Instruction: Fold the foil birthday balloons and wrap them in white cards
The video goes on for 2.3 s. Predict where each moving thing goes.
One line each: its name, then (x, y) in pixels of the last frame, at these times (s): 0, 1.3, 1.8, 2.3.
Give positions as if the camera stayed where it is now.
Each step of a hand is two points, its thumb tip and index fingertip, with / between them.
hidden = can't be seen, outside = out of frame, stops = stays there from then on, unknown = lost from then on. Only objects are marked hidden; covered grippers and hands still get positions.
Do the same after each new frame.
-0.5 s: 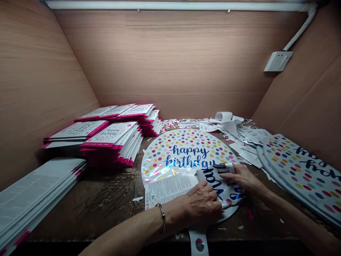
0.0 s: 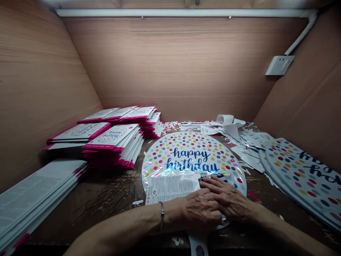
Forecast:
white printed card sleeve: (172, 191) (178, 191) (182, 194) (181, 194)
left hand: (224, 228)/(216, 218) (171, 195)/(173, 177) stops

